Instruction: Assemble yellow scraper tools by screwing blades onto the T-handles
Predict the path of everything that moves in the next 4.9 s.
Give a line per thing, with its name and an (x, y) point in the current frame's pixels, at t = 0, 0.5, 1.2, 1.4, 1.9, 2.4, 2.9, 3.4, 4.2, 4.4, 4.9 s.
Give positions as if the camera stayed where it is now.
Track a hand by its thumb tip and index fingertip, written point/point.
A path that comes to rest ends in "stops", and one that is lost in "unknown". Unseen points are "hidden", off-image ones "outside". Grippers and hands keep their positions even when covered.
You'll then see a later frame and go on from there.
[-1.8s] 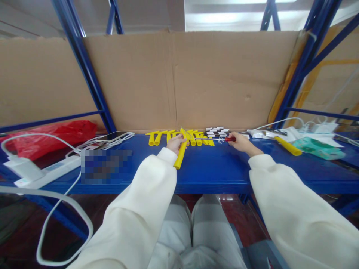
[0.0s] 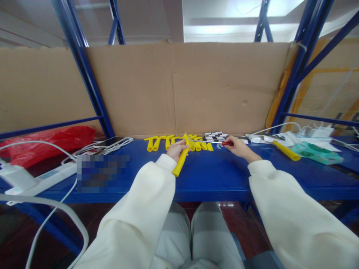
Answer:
red-handled screwdriver: (216, 142) (216, 142) (215, 139) (213, 139) (211, 143) (211, 142) (211, 143) (212, 143) (210, 146) stops
left hand: (190, 146)/(185, 137) (191, 146)/(187, 138) (189, 145)/(186, 136) (185, 143)/(182, 134) (185, 144)/(183, 135) (185, 144)/(183, 136) (185, 143)/(183, 137) (184, 145)/(184, 137) stops
right hand: (224, 145)/(225, 143) (224, 145)/(225, 143) (224, 141)/(223, 140) (222, 141)/(220, 141) (218, 146)/(221, 144) (218, 146)/(220, 142) (218, 146)/(218, 145) (220, 146)/(220, 144) (217, 149)/(217, 149) (217, 149)/(218, 147) (218, 150)/(219, 151)

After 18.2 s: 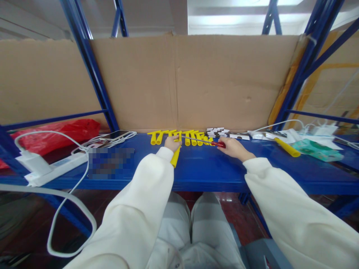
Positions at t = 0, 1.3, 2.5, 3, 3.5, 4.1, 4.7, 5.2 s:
yellow T-handle scraper: (178, 149) (178, 150) (178, 150) (179, 150) (178, 150) (178, 150) (184, 148) (199, 146)
red-handled screwdriver: (208, 142) (209, 141) (230, 136) (228, 145) stops
left hand: (181, 143)/(179, 136) (182, 143)/(179, 136) (181, 142)/(180, 136) (181, 142)/(180, 136) (181, 142)/(181, 136) (181, 142)/(181, 135) (187, 140)/(190, 133) (198, 136)/(198, 133)
right hand: (218, 146)/(219, 145) (218, 145)/(218, 144) (237, 136)/(237, 133) (240, 145)/(240, 144) (241, 147)/(239, 147) unknown

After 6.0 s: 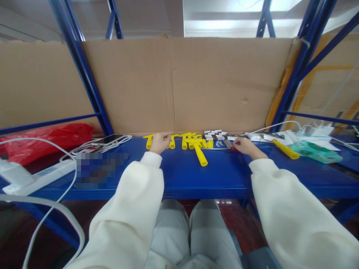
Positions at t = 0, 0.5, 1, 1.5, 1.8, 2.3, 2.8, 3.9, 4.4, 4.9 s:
yellow T-handle scraper: (199, 151) (199, 151) (199, 151) (199, 151) (199, 151) (199, 151) (199, 152) (187, 141) (176, 138) (183, 137)
black and white packaging card: (234, 138) (234, 138) (234, 138) (236, 138) (239, 134) (227, 119) (212, 132) (209, 133) (205, 134) (204, 134)
left hand: (169, 136)/(173, 134) (165, 135)/(167, 142) (166, 138)/(166, 144) (170, 140)/(168, 146) (171, 141)/(170, 148) (186, 139)/(185, 143) (199, 146)/(195, 152) (183, 134)/(185, 135) (169, 135)/(169, 135) (179, 127)/(180, 133)
right hand: (235, 144)/(232, 146) (241, 135)/(238, 135) (243, 141)/(245, 143) (237, 140)/(243, 139) (241, 135)/(247, 132) (230, 121)/(240, 112) (213, 133)/(221, 126) (214, 131)/(220, 128) (212, 132)/(214, 129) (207, 135)/(210, 136)

